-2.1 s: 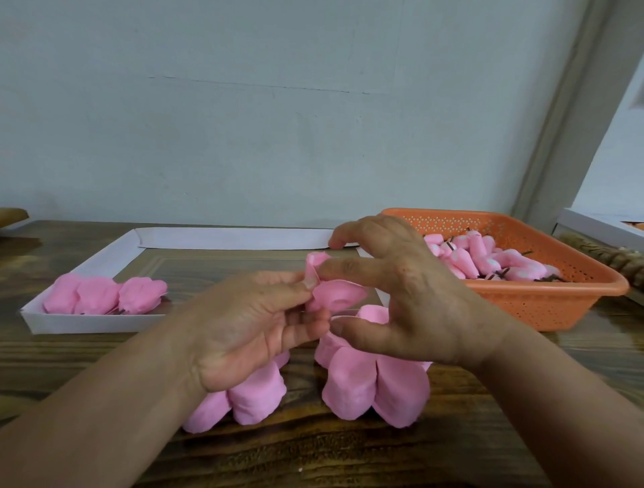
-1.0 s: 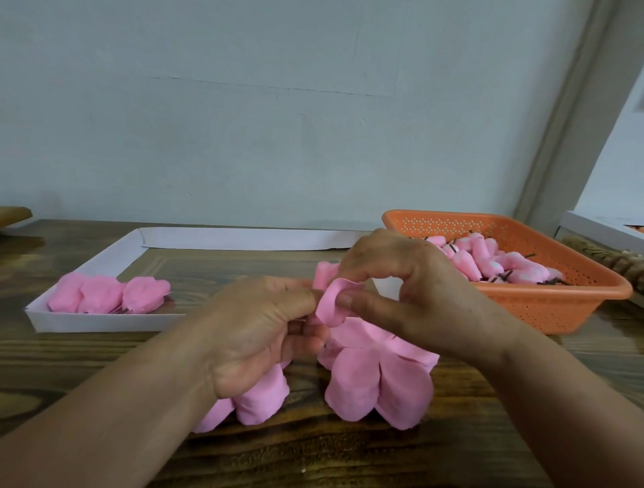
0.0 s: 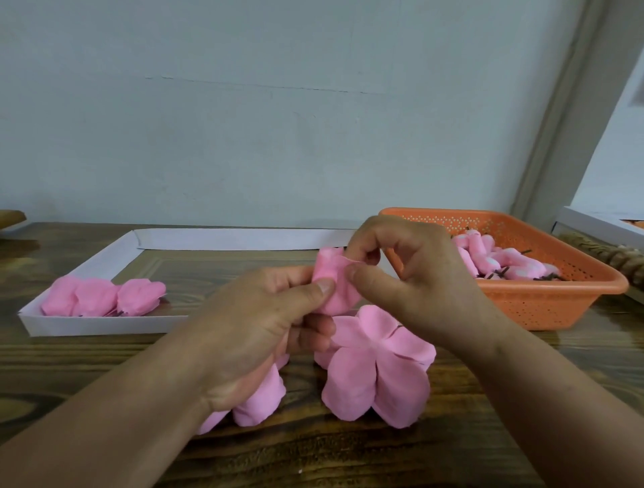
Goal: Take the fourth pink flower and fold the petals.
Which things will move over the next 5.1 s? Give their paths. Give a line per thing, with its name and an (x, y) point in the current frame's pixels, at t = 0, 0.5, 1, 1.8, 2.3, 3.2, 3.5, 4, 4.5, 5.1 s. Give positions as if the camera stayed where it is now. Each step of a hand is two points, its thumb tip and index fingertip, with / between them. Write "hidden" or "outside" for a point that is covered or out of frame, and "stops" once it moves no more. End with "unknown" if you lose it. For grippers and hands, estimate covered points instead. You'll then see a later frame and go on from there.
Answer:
pink folded flower with stem: (335, 281) (349, 304) (351, 307) (340, 293) (335, 295) (339, 284) (340, 286) (345, 290) (351, 311) (357, 318)
left hand: (337, 288)/(365, 301) (345, 307)/(369, 319) (343, 301)/(352, 288) (340, 294)/(340, 267) (339, 293)/(342, 270) (337, 284)/(363, 291) (343, 287)/(367, 291) (345, 294)/(369, 298) (364, 304)/(366, 319) (345, 304)/(350, 341)
right hand: (347, 271)/(350, 270) (343, 286)/(341, 284) (333, 286)/(337, 289) (338, 262)/(338, 272) (335, 262)/(335, 274) (361, 280)/(332, 265) (347, 274)/(336, 265) (363, 305)/(352, 292) (376, 314)/(364, 310) (381, 332)/(365, 319)

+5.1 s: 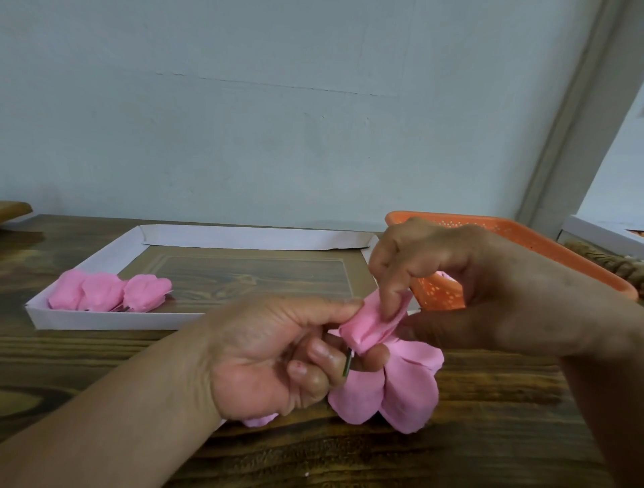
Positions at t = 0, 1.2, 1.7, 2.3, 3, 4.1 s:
left hand: (359, 307)/(361, 344) (358, 297)/(355, 332) (374, 304)/(357, 335) (360, 293)/(346, 323) stops
right hand: (395, 337)/(380, 323) (387, 303)/(381, 307) (406, 327)/(388, 303) (385, 319)/(372, 329) (386, 333)/(372, 334) (394, 339)/(377, 311)

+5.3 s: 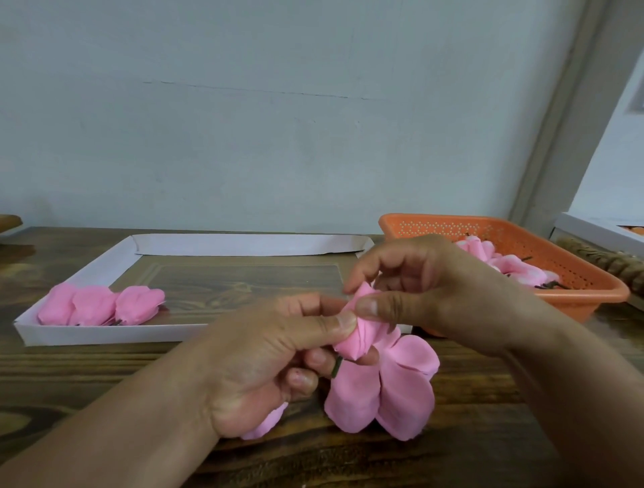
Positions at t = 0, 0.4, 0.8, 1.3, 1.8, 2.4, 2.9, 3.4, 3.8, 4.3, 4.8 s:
pink folded flower with stem: (361, 325) (356, 327) (348, 382) (291, 307) (279, 310) (287, 290) (293, 272) (290, 263) (280, 264) (278, 250) (187, 255)
left hand: (359, 338)/(377, 326) (358, 299)/(357, 323) unknown
right hand: (357, 314)/(344, 293) (359, 310)/(361, 310) (341, 347)/(326, 338) (348, 254)/(352, 251) (305, 305)/(295, 283) (305, 294)/(308, 309) (288, 305)/(301, 318) (283, 285)/(285, 292) (283, 309)/(286, 310) (284, 308)/(288, 315) (340, 272)/(341, 248)

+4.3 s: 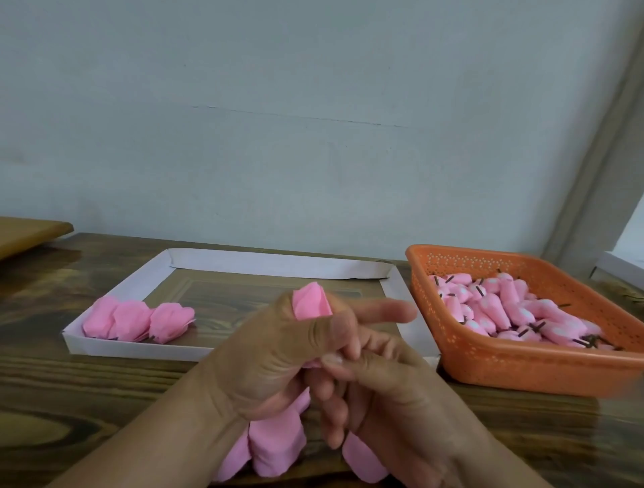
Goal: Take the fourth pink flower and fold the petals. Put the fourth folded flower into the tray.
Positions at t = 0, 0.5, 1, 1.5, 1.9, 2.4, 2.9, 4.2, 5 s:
pink folded flower with stem: (313, 310) (220, 280) (210, 322) (202, 330) (194, 338) (190, 335) hidden hidden hidden
left hand: (367, 325)/(360, 356) (243, 248)/(231, 288) (232, 292)/(209, 317) (228, 300)/(201, 322) (195, 315)/(191, 328) (182, 311)/(185, 319) (218, 312)/(199, 321) (256, 316)/(252, 314) (258, 364)/(262, 366)
right hand: (316, 369)/(318, 372) (369, 322)/(370, 292) (496, 315)/(496, 309) (495, 312)/(500, 301) (498, 313)/(505, 303) (521, 273)/(521, 273) (507, 319)/(506, 323) (493, 316)/(498, 316) (496, 259)/(509, 276)

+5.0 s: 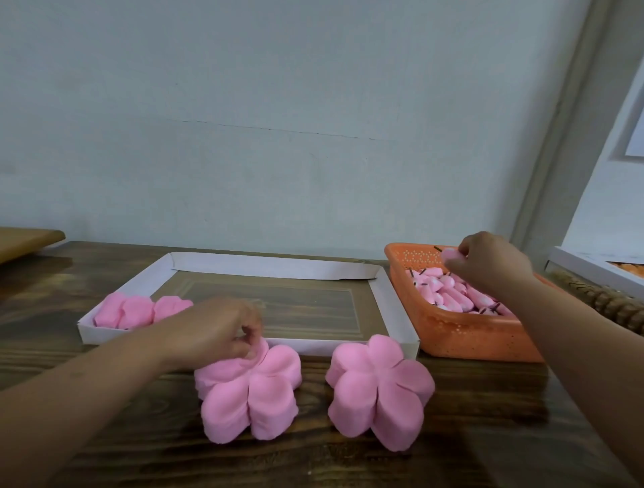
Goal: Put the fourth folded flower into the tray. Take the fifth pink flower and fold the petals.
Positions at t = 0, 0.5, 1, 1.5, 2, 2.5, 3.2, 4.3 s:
pink five-petal sheet: (248, 374) (248, 371) (254, 357) (256, 356) (315, 310) (320, 319) (334, 322) (324, 319)
pink foam bud with stem: (453, 256) (456, 262) (456, 262) (453, 265) (347, 288) (348, 308) (353, 310) (346, 318)
left hand: (253, 345)/(257, 347) (254, 341)/(252, 344) (248, 322)/(244, 319) (254, 335)/(259, 334) (302, 302)/(316, 293) (310, 298)/(325, 302) (330, 319)/(345, 311) (316, 303)/(330, 300)
right hand: (456, 250)/(467, 264) (455, 260)/(468, 271) (457, 263)/(464, 270) (457, 262)/(457, 270) (347, 289)/(337, 290) (351, 305)/(365, 319) (354, 306)/(362, 316) (348, 315)/(351, 328)

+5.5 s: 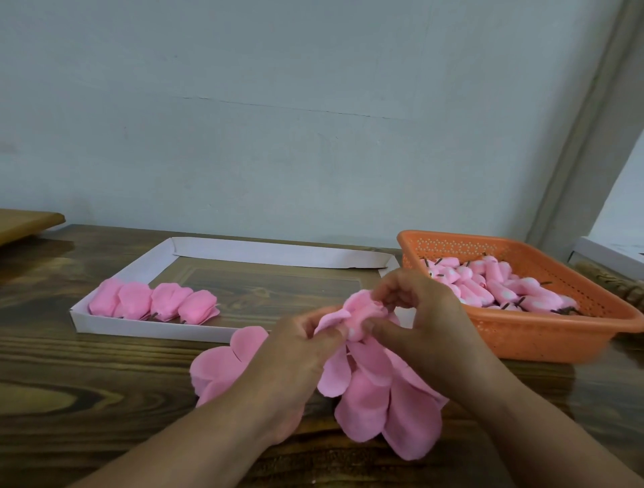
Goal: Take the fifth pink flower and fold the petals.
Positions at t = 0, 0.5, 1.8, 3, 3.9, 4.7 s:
pink five-petal sheet: (351, 340) (348, 342) (348, 341) (349, 350) (342, 339) (365, 349)
pink foam bud with stem: (364, 317) (362, 319) (355, 331) (361, 329) (357, 339) (360, 332)
left hand: (351, 322)/(377, 315) (346, 324)/(365, 323) (340, 301)/(366, 336) (353, 332)/(366, 334) (335, 319)/(355, 331) (349, 315)/(376, 327)
right hand: (362, 323)/(369, 303) (351, 326)/(353, 318) (341, 337)/(351, 333) (348, 344)/(342, 333) (358, 337)/(344, 336) (359, 333)/(354, 326)

